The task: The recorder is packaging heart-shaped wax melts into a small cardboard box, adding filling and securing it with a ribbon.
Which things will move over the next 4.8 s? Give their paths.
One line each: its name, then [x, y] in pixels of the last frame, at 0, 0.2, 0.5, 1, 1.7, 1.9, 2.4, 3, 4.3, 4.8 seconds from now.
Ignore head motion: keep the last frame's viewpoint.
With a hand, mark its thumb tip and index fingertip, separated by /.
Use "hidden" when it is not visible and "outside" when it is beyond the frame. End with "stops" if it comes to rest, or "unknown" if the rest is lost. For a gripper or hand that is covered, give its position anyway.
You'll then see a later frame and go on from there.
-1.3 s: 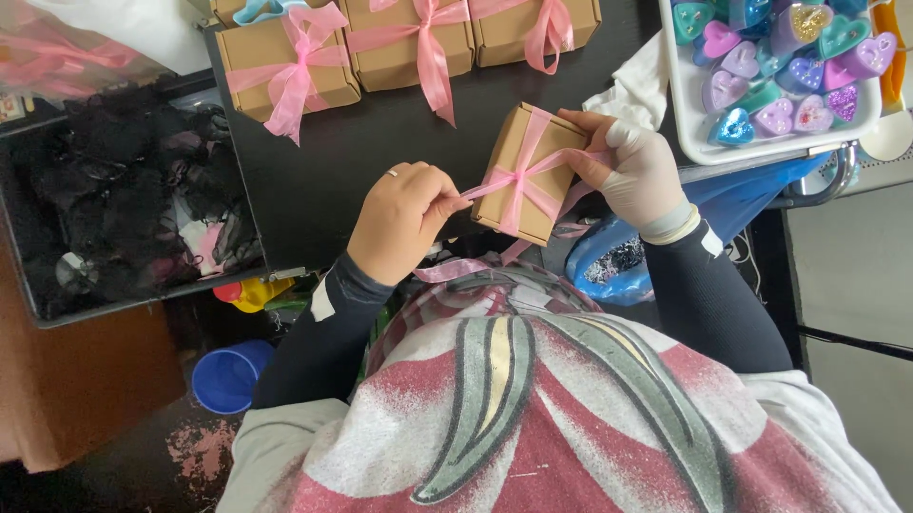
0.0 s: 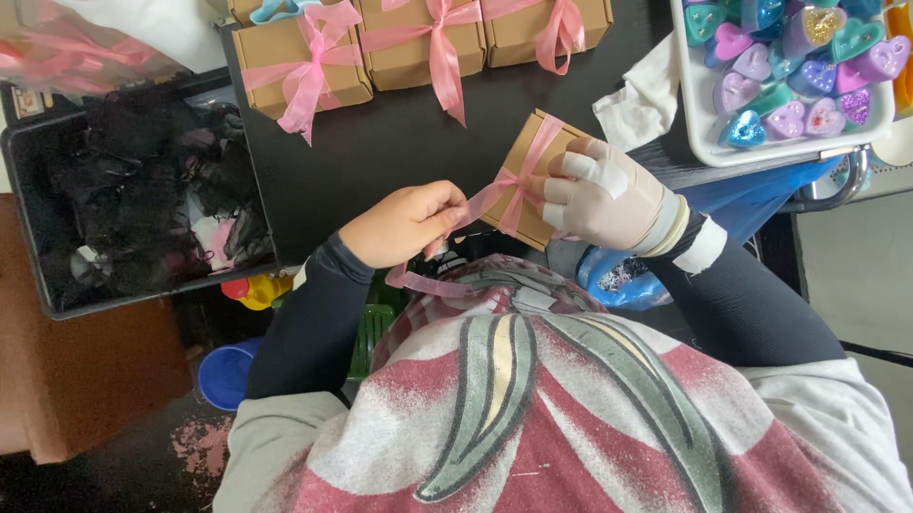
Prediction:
sheer pink ribbon: [518, 181] [514, 183] [522, 181] [536, 193] [551, 195] [554, 195] [539, 190] [548, 197] [535, 201] [522, 189]
left hand: [460, 207]/[462, 216] [479, 215]/[479, 222] [511, 182]/[530, 174] [535, 208]/[533, 199] [533, 204]/[554, 202] [542, 200]/[550, 192] [536, 187]/[549, 165] [548, 196]/[557, 187] [532, 204]/[538, 135] [504, 190]/[492, 133]
right hand: [563, 226]/[534, 199] [564, 221]/[537, 199] [560, 217]/[536, 201] [563, 198]/[582, 199] [607, 185]/[611, 139] [622, 144]/[616, 111] [532, 243]/[552, 214] [545, 191]/[596, 158] [548, 194]/[561, 186] [571, 182]/[573, 188]

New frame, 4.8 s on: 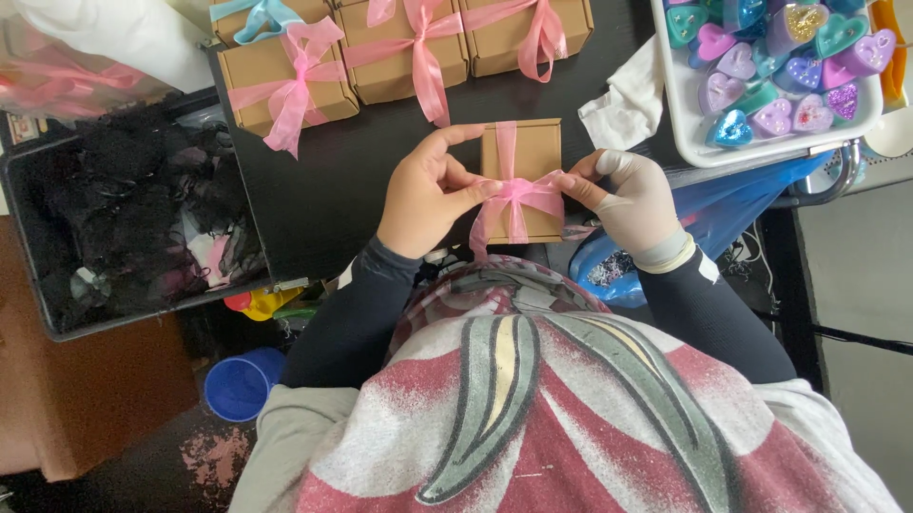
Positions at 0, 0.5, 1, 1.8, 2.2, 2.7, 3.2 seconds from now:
small brown cardboard box: [522, 181] [535, 170] [530, 170] [531, 162] [529, 169] [521, 174] [522, 172]
left hand: [495, 190]/[480, 134] [470, 187]/[458, 161] [472, 176]/[465, 184] [473, 177]/[457, 189] [467, 175]/[454, 185] [464, 179]/[449, 191] [462, 185]/[449, 199]
right hand: [562, 180]/[565, 186] [590, 165]/[589, 164] [569, 192]/[574, 167] [595, 158]/[593, 169] [627, 170]/[613, 183] [626, 166]/[608, 158] [654, 153]/[655, 144]

